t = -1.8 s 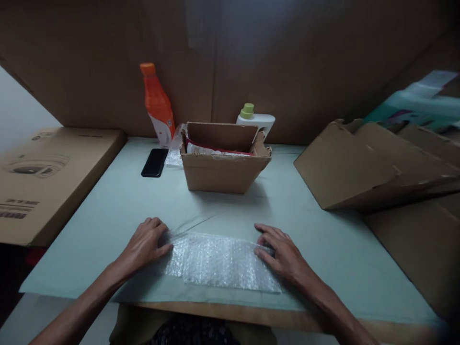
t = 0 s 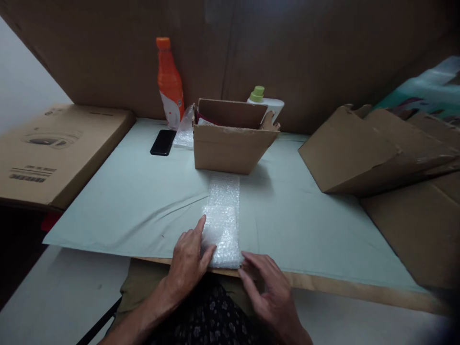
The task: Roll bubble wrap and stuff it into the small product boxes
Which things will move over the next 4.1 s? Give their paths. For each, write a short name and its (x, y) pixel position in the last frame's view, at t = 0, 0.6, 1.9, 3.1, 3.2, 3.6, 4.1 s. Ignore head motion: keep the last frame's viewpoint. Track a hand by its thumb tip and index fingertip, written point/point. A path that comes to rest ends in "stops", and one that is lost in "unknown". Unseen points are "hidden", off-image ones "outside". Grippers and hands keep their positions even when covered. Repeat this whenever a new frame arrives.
bubble wrap strip: (222, 225) (227, 223) (223, 234) (227, 148) (227, 143) (231, 150) (236, 160)
small cardboard box with red and white pouch: (231, 142) (231, 142) (231, 142) (236, 138) (235, 138) (234, 134) (242, 156)
left hand: (210, 243)/(206, 216) (207, 242)/(211, 219) (222, 236)/(222, 223) (216, 151)/(222, 149) (216, 149)/(222, 147) (197, 142)/(182, 117) (213, 169)/(197, 148)
right hand: (243, 267)/(239, 252) (238, 253)/(233, 239) (231, 238)/(228, 219) unknown

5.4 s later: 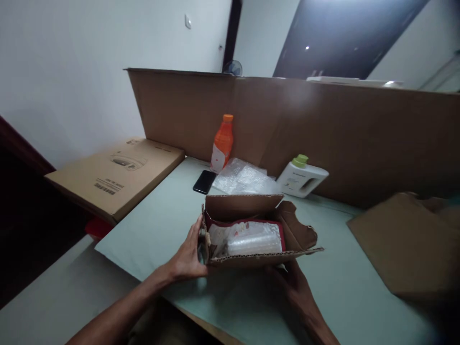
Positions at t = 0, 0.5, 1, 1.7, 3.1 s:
small cardboard box with red and white pouch: (252, 240) (144, 165) (144, 147) (144, 131) (150, 139)
left hand: (214, 261)/(203, 209) (141, 196)/(112, 178) unknown
right hand: (263, 259)/(265, 247) (189, 198)/(193, 180) (184, 219)/(178, 217) (185, 218)/(179, 218) (425, 266)/(420, 266)

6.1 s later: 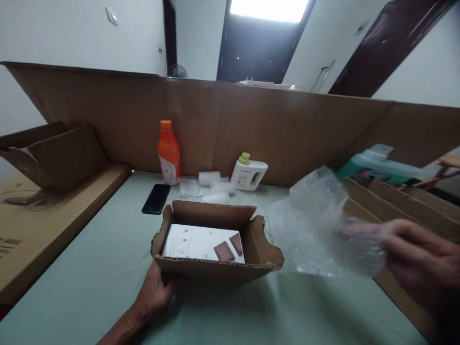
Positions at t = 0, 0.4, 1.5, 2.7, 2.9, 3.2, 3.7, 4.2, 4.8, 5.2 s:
small cardboard box with white carton: (212, 249) (211, 247) (218, 212) (220, 208) stops
bubble wrap sheet: (331, 235) (293, 327) (293, 327) (287, 328) outside outside outside (222, 318) (223, 304) (222, 330)
left hand: (176, 271)/(178, 248) (177, 269)/(175, 252) (196, 229)/(189, 212) (228, 330)/(232, 298) (242, 313)/(220, 263) (266, 322)/(242, 275) (182, 297)/(180, 261) (181, 319)/(184, 290) (182, 292)/(176, 273) (176, 288)/(178, 290)
right hand: (378, 231)/(369, 238) (248, 274)/(241, 249) (245, 234)/(244, 222) (271, 252)/(264, 251) (352, 301)/(340, 295) outside outside (251, 329)/(254, 294) (254, 307)/(257, 282) (250, 319)/(245, 304)

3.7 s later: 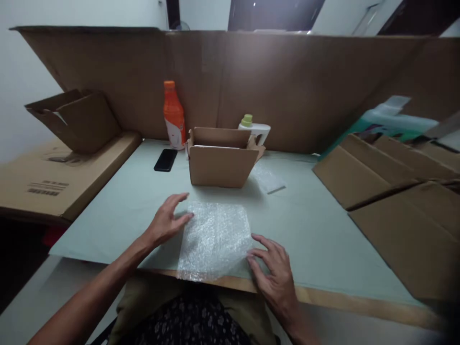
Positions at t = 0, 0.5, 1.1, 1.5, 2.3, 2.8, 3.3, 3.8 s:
bubble wrap sheet: (214, 240) (218, 224) (220, 222) (218, 232) (213, 240) (218, 233) (218, 235) (217, 230)
left hand: (190, 213)/(188, 195) (190, 231)/(193, 218) (191, 220)/(187, 210) (187, 217)/(188, 218) (196, 277)/(211, 267) (203, 242)/(207, 236) (204, 256)/(210, 240) (207, 231)/(204, 215)
right hand: (253, 255)/(251, 255) (241, 238)/(247, 223) (246, 231)/(251, 217) (241, 233)/(239, 227) (227, 273)/(220, 256) (225, 250)/(221, 237) (222, 252)/(214, 244) (228, 244)/(221, 234)

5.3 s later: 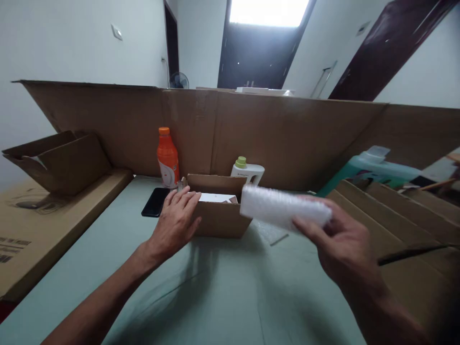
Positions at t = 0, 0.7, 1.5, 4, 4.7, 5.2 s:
small cardboard box with white carton: (216, 210) (215, 207) (217, 207) (196, 303) (237, 264) (153, 231)
bubble wrap sheet: (282, 208) (258, 204) (242, 202) stops
left hand: (197, 214)/(203, 197) (194, 206)/(203, 203) (184, 218)/(172, 193) (156, 273)/(162, 258) unknown

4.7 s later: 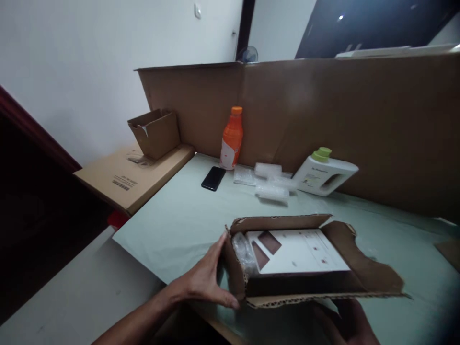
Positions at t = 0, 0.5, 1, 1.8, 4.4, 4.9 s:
small cardboard box with white carton: (298, 264) (229, 202) (173, 142) (174, 138) (176, 144) (176, 144)
small cardboard box with snack bag: hidden hidden hidden hidden (354, 286) (287, 207)
right hand: (318, 305)/(329, 281) (248, 218)/(257, 205) (182, 148)/(188, 138) (186, 172)/(185, 166) outside/(405, 331) (315, 228)/(299, 229)

